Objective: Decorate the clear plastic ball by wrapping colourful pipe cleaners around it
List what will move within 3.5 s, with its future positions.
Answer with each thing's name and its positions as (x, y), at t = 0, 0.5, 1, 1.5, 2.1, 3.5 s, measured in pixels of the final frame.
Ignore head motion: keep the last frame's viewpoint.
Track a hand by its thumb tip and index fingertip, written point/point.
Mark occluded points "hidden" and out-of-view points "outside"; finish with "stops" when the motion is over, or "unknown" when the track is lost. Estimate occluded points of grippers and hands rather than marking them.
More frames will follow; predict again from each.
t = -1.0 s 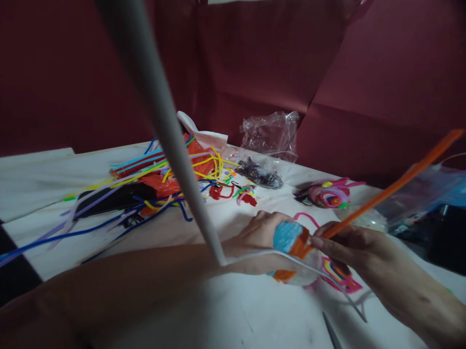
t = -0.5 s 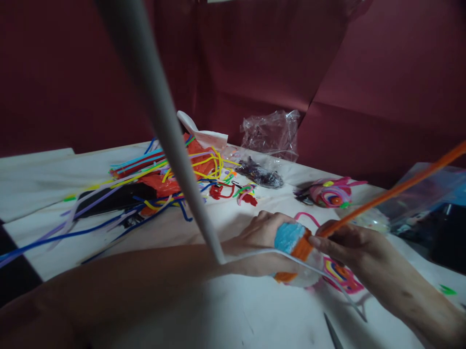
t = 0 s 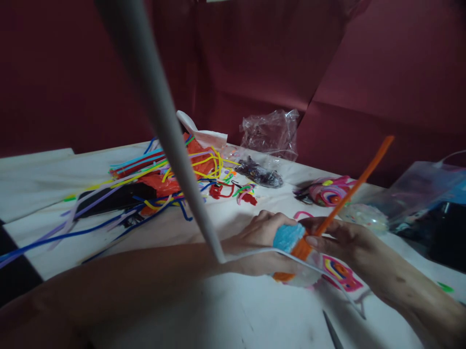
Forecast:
clear plastic ball with blue and orange wrapping: (295, 254) (291, 253) (288, 253) (286, 255) (286, 258) (287, 263)
orange pipe cleaner: (352, 192) (342, 193) (339, 191) (336, 189) (380, 216) (353, 196)
left hand: (301, 275)/(299, 226) (304, 255)/(294, 224) (304, 252)/(288, 225) (307, 259)/(285, 221) (311, 272)/(290, 228) (311, 287)/(295, 235)
right hand: (304, 239)/(305, 238) (300, 240)/(304, 237) (294, 243)/(304, 240) (290, 240)/(293, 237) (312, 253)/(304, 242) (295, 249)/(290, 244)

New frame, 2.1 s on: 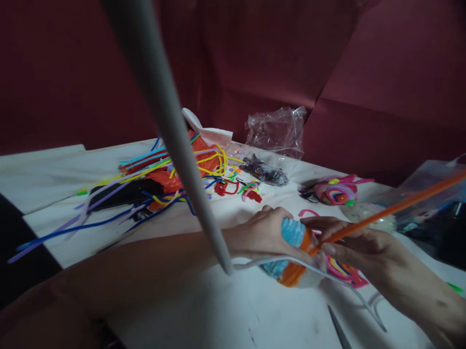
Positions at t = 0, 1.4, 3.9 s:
orange pipe cleaner: (390, 211) (362, 191) hidden
left hand: (318, 266)/(296, 224) (317, 280)/(300, 231) unknown
right hand: (319, 247)/(311, 236) (302, 242)/(297, 239) unknown

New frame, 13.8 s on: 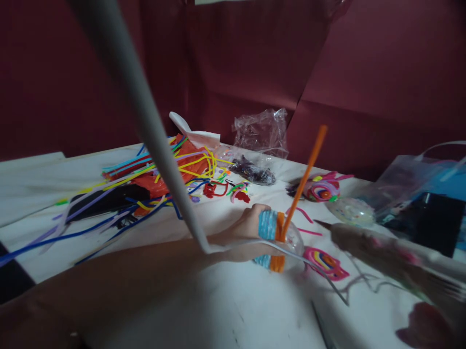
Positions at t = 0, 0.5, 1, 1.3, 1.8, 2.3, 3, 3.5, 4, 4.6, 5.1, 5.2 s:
clear plastic ball with blue and orange wrapping: (278, 241) (278, 243) (286, 250) (285, 250) (286, 250) (288, 253) (287, 252) (287, 256) (286, 255) (283, 256) (282, 240) (282, 242)
orange pipe cleaner: (304, 182) (308, 183) (359, 191) (361, 193) (358, 192) (325, 194) (328, 192) (301, 207) (309, 206) (297, 207) (296, 194) (296, 197)
left hand: (291, 253)/(272, 212) (293, 252)/(271, 212) (300, 273)/(285, 225) (304, 276)/(289, 230) (302, 279)/(288, 226) (301, 284)/(289, 227) (297, 270)/(290, 228) (295, 277)/(290, 229) (292, 282)/(286, 228) (303, 283)/(283, 228) (298, 273)/(286, 214) (298, 273)/(285, 215)

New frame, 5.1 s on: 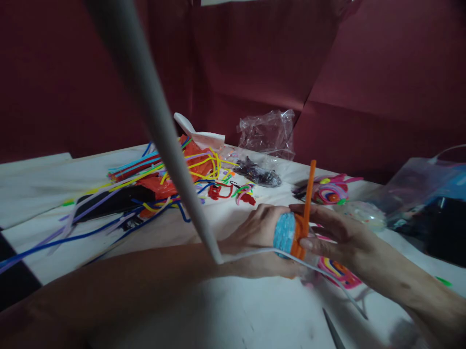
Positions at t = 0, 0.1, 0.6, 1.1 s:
orange pipe cleaner: (309, 199) (309, 202) (334, 199) (330, 208)
left hand: (312, 282)/(297, 218) (311, 281)/(295, 219) (309, 280)/(296, 223) (302, 280)/(293, 219)

